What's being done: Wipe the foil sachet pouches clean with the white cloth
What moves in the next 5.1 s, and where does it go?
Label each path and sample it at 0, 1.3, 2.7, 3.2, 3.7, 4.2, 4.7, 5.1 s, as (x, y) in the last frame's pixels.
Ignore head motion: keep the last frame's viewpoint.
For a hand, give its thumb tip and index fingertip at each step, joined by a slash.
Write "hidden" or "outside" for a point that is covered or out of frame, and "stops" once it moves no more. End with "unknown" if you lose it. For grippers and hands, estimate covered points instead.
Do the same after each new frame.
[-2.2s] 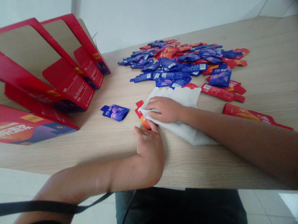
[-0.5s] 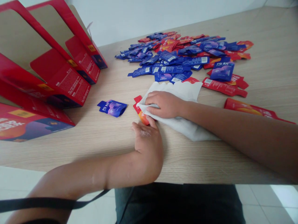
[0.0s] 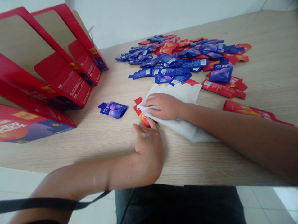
right hand: (148, 111)/(147, 112) (146, 111)/(148, 113) (143, 116)/(145, 118) (145, 113)/(148, 115) (145, 112)/(148, 115) (147, 109)/(151, 111) (146, 111)/(150, 113) (145, 115)/(149, 117)

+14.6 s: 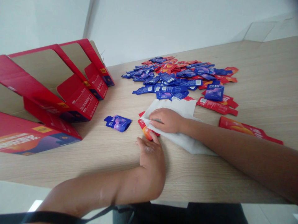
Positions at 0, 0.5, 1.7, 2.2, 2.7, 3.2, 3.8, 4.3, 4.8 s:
right hand: (150, 123)/(154, 126) (149, 130)/(152, 132) (150, 123)/(154, 126) (148, 130)/(151, 131) (149, 125)/(153, 127) (148, 128)/(151, 129) (148, 131)/(151, 133) (150, 124)/(152, 126) (149, 129)/(151, 130)

